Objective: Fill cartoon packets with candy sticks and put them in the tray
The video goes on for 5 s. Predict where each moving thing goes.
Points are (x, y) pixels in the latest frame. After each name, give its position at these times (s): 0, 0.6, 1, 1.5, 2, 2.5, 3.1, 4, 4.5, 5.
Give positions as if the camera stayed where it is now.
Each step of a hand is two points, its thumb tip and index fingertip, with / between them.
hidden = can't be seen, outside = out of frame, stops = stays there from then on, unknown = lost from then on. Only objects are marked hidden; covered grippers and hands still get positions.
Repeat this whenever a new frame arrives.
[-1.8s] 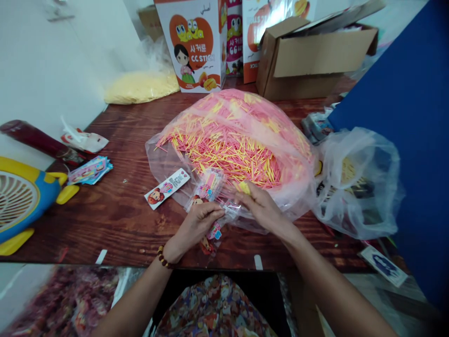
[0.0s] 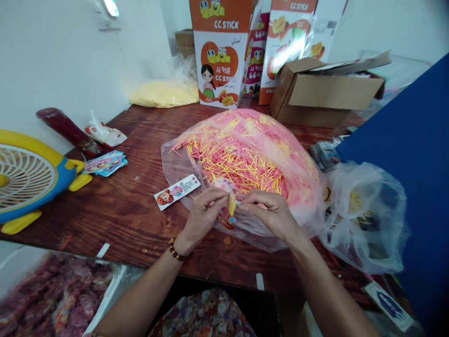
clear cartoon packet: (228, 214) (229, 211) (228, 215) (228, 215) (216, 205) (218, 201) stops
clear cartoon packet: (177, 191) (177, 191) (177, 191) (177, 191) (177, 191) (177, 191) (177, 191) (177, 191) (177, 191) (187, 186)
bunch of yellow candy sticks: (232, 205) (232, 206) (231, 201) (229, 199) (220, 194) (221, 190) stops
left hand: (227, 200)/(232, 201) (226, 201)/(231, 204) (233, 208)/(233, 205) (231, 211)/(230, 206) (212, 209)/(209, 199) (210, 201)/(206, 187) (183, 186)/(180, 180) (185, 183)/(182, 180) (186, 183)/(182, 179) (183, 179)/(182, 180)
right hand: (242, 202)/(242, 206) (237, 199)/(237, 206) (240, 195)/(240, 199) (232, 201)/(238, 205) (222, 199)/(225, 206) (270, 186)/(267, 190) (294, 171)/(290, 165) (273, 166)/(277, 167) (274, 164)/(277, 162) (285, 177)/(283, 181)

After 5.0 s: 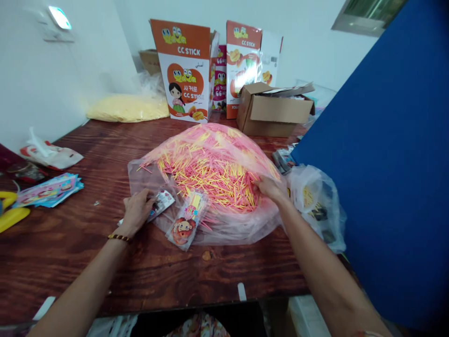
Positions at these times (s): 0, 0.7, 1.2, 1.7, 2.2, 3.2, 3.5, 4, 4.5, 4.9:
clear cartoon packet: (156, 206) (155, 214) (199, 251) (203, 262) (200, 261) (198, 255) (207, 254) (206, 250) (209, 238) (209, 225)
bunch of mostly pink candy sticks: (254, 179) (236, 201) (215, 203) (232, 200) (234, 195) (229, 217) (239, 206) (231, 211) (223, 213) (218, 214)
left hand: (155, 197)/(155, 198) (148, 193)/(150, 192) (208, 223)/(202, 228) (208, 243)/(203, 256) (206, 241)/(204, 251) (197, 236)/(197, 240) (207, 233)/(208, 238) (210, 229)/(210, 235) (213, 219)/(213, 217) (210, 211)/(214, 211)
right hand: (255, 183)/(253, 187) (235, 207)/(239, 213) (219, 211)/(219, 215) (233, 209)/(230, 211) (234, 198)/(231, 197) (224, 220)/(221, 221) (239, 200)/(237, 199) (232, 205)/(228, 205) (224, 206)/(219, 188) (228, 210)/(226, 212)

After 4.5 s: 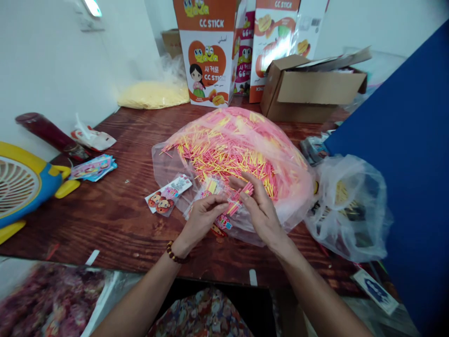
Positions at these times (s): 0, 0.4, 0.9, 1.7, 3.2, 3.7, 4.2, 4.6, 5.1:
clear cartoon packet: (224, 221) (225, 209) (212, 210) (207, 202) stops
clear cartoon packet: (170, 196) (170, 196) (170, 196) (170, 196) (170, 196) (167, 192) (172, 198) (181, 208) (222, 241)
bunch of mostly pink candy sticks: (239, 199) (233, 200) (217, 198) (212, 189) stops
bunch of mostly yellow candy sticks: hidden hidden hidden hidden hidden (265, 161) (271, 174) (248, 199) (250, 203)
left hand: (228, 204)/(229, 203) (226, 196)/(230, 197) (212, 191)/(214, 194) (202, 201)/(199, 187) (175, 184)/(171, 179) (170, 181)/(170, 183) unknown
right hand: (241, 192)/(237, 174) (244, 197)/(242, 198) (226, 187)/(227, 192) (266, 174)/(262, 178) (250, 145)/(253, 142) (263, 170)/(265, 172) (265, 179)/(265, 183) (242, 206)/(240, 206) (245, 206)/(244, 208)

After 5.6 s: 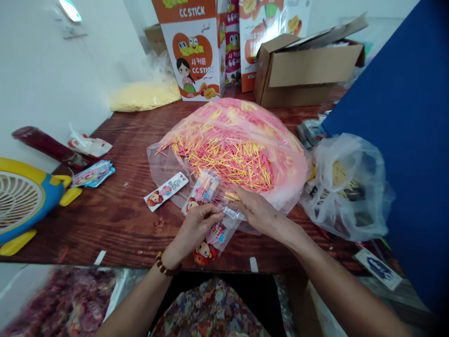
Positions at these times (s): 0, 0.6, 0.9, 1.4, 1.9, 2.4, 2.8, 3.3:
clear cartoon packet: (216, 235) (216, 231) (214, 227) (211, 221) (195, 200) (177, 202) (183, 200) (191, 212)
bunch of mostly yellow candy sticks: (232, 197) (255, 183) (245, 187) (225, 202) (211, 193) (197, 188) (196, 190) (200, 199)
left hand: (224, 214)/(219, 223) (222, 213)/(224, 221) (221, 208)/(223, 217) (219, 202)/(222, 208) (198, 193)/(203, 192) (184, 188)/(189, 186) (194, 203)/(194, 200) (194, 208)/(195, 206)
right hand: (232, 203)/(228, 203) (255, 173)/(253, 173) (244, 179)/(241, 180) (226, 182)/(219, 188) (234, 157)/(231, 162) (200, 185)/(204, 192) (198, 184)/(204, 189) (200, 196)/(208, 203)

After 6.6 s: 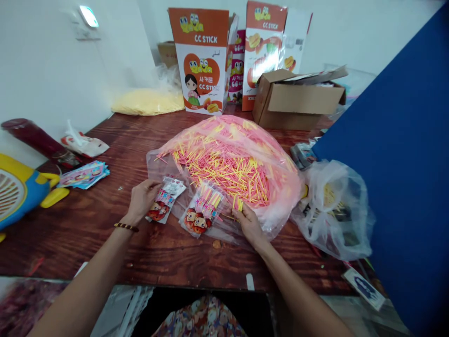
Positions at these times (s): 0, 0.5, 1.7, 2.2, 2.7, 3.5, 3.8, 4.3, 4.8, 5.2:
clear cartoon packet: (163, 200) (169, 204) (203, 225) (211, 219) (207, 213) (204, 195) (203, 191) (197, 190) (201, 196) (204, 200)
bunch of yellow and pink candy sticks: (239, 203) (237, 214) (224, 187) (242, 172) (228, 181) (214, 183) (213, 181) (208, 178) (209, 182) (210, 187)
left hand: (161, 185)/(163, 186) (168, 190)/(165, 188) (217, 205)/(214, 213) (219, 204)/(219, 209) (217, 199)/(218, 200) (209, 183)/(214, 187) (208, 181)/(213, 184) (202, 176)/(207, 174) (211, 189)/(211, 193) (214, 196)/(211, 196)
right hand: (233, 209)/(230, 208) (232, 217)/(229, 217) (221, 194)/(227, 197) (240, 165)/(238, 165) (223, 178)/(217, 177) (220, 165)/(212, 168) (216, 166)/(214, 172) (214, 173)/(214, 177) (211, 184)/(216, 188) (215, 180)/(216, 182)

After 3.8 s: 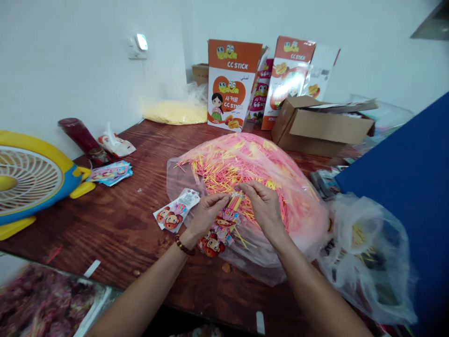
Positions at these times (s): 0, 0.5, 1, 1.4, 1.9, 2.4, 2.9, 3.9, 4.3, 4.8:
clear cartoon packet: (229, 212) (226, 210) (227, 214) (227, 218) (229, 224) (219, 233) (224, 228) (224, 228) (222, 232) (211, 225)
bunch of yellow and pink candy sticks: (235, 200) (231, 196) (231, 200) (230, 205) (234, 210) (225, 222) (230, 224) (230, 226) (227, 222) (220, 214)
left hand: (230, 199)/(233, 202) (225, 193)/(229, 191) (233, 208)/(230, 212) (235, 215)/(230, 214) (237, 220)/(229, 221) (221, 231)/(215, 233) (223, 232)/(223, 227) (221, 230)/(224, 210) (220, 227)/(218, 222) (217, 218)/(215, 212)
right hand: (242, 186)/(237, 191) (238, 193)/(237, 196) (234, 203)/(236, 208) (238, 199)/(237, 201) (237, 199)/(240, 204) (243, 239)/(242, 241) (262, 225)/(260, 220) (239, 218)/(239, 222) (242, 215)/(243, 219) (225, 221)/(227, 226)

